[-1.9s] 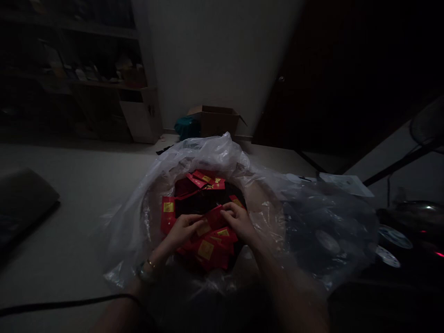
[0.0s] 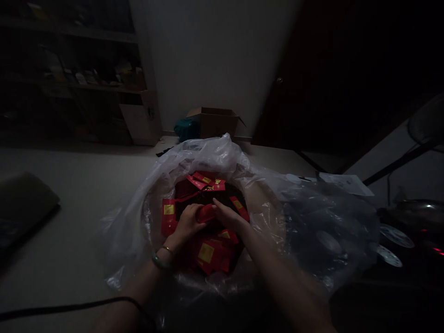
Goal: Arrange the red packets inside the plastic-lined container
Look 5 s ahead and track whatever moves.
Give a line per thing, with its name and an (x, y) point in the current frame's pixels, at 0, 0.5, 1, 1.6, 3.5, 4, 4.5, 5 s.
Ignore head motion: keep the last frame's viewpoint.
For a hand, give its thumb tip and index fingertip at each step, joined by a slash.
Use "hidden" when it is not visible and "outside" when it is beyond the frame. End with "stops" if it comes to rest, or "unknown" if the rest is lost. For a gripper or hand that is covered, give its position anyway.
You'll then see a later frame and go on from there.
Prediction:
red packet with gold label: (206, 215) (201, 211) (193, 208) stops
left hand: (206, 222)/(206, 208) (201, 219)/(199, 207) (195, 212)/(191, 202) (198, 214)/(194, 203) (196, 209)/(189, 198) (197, 208)/(189, 198) (198, 209)/(186, 200) (200, 211)/(192, 195)

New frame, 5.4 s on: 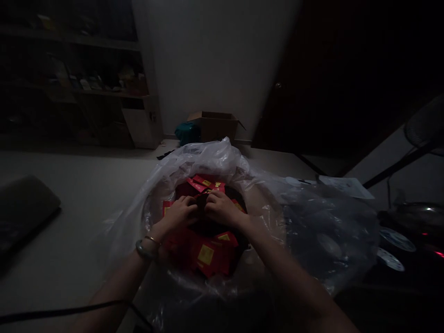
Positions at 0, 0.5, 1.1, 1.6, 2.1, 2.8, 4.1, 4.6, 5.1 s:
red packet with gold label: (200, 207) (202, 212) (202, 212) (200, 220) (201, 216) (199, 216) (200, 225) (200, 231) (200, 234)
left hand: (196, 216)/(198, 211) (201, 213)/(200, 212) (198, 209)/(200, 209) (203, 202)/(202, 199) (209, 211)/(207, 208) (211, 217)/(206, 212) (211, 217)/(208, 216) (213, 223)/(211, 222) (210, 215)/(209, 221)
right hand: (205, 212)/(206, 211) (206, 217)/(206, 209) (205, 212)/(204, 210) (204, 200)/(204, 202) (204, 198)/(204, 200) (203, 199)/(202, 196) (228, 214)/(228, 209) (212, 209)/(216, 219) (210, 211)/(218, 221)

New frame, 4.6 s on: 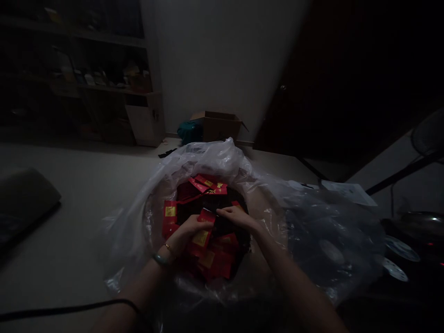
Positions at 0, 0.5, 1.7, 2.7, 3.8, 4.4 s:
red packet with gold label: (202, 232) (202, 235) (204, 239) (210, 251) (218, 238) (219, 244)
right hand: (215, 211)/(218, 221) (212, 213)/(219, 223) (210, 213)/(208, 215) (214, 222)/(215, 224) (238, 252)/(237, 252) (233, 252)/(231, 248)

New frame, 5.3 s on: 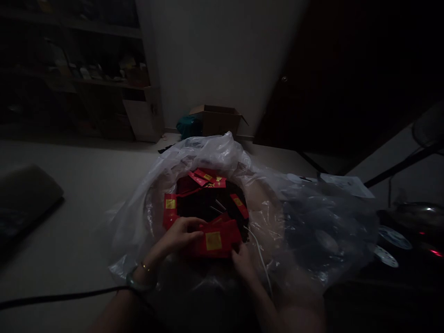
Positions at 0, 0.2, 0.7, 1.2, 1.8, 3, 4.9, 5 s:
red packet with gold label: (215, 240) (217, 239) (218, 240) (217, 237) (220, 230) (224, 234) (210, 208) (210, 208)
left hand: (204, 234)/(208, 226) (204, 230)/(211, 223) (205, 230)/(211, 225) (204, 228)/(211, 221) (210, 235)/(207, 232) (213, 240)/(213, 241) (210, 214)/(204, 211) (212, 214)/(207, 211)
right hand: (226, 245)/(224, 236) (225, 248)/(224, 239) (224, 244)/(224, 233) (223, 243)/(222, 233) (221, 240)/(222, 231) (221, 237)/(218, 236) (226, 251)/(224, 250) unknown

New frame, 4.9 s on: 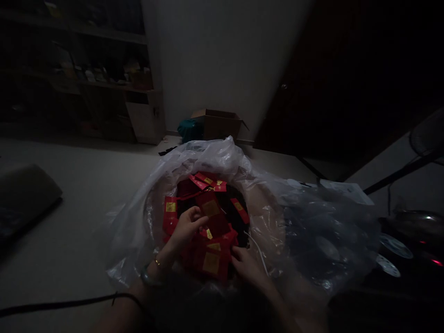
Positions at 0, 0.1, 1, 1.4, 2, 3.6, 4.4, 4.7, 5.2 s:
red packet with gold label: (212, 212) (211, 212) (215, 225) (213, 218) (211, 208) (203, 210) (198, 208) stops
left hand: (211, 218)/(205, 215) (213, 219)/(208, 215) (217, 223)/(219, 222) (213, 211)/(218, 207) (207, 207)/(210, 206) (200, 216)/(201, 204) (198, 215)/(197, 204) (196, 211)/(194, 203) (196, 212)/(194, 202)

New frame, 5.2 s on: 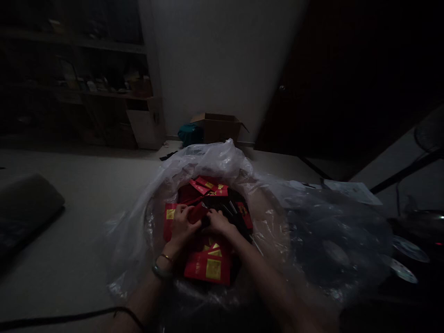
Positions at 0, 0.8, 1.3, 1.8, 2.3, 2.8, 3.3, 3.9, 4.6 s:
red packet with gold label: (197, 215) (199, 213) (195, 213) (194, 211) (196, 211) (193, 212) (198, 214) (201, 221) (199, 232)
left hand: (197, 218)/(195, 208) (200, 218)/(196, 208) (199, 216)/(194, 206) (196, 215)/(191, 205) (197, 216)/(192, 206) (199, 215)/(192, 207) (206, 219)/(197, 204) (210, 225)/(208, 218) (208, 220)/(206, 222)
right hand: (205, 233)/(203, 215) (213, 203)/(209, 197) (204, 204)/(195, 194) (205, 226)/(198, 216) (212, 203)/(207, 198) (199, 210)/(198, 202) (203, 205)/(199, 209) (201, 206)/(202, 203) (215, 205)/(215, 202)

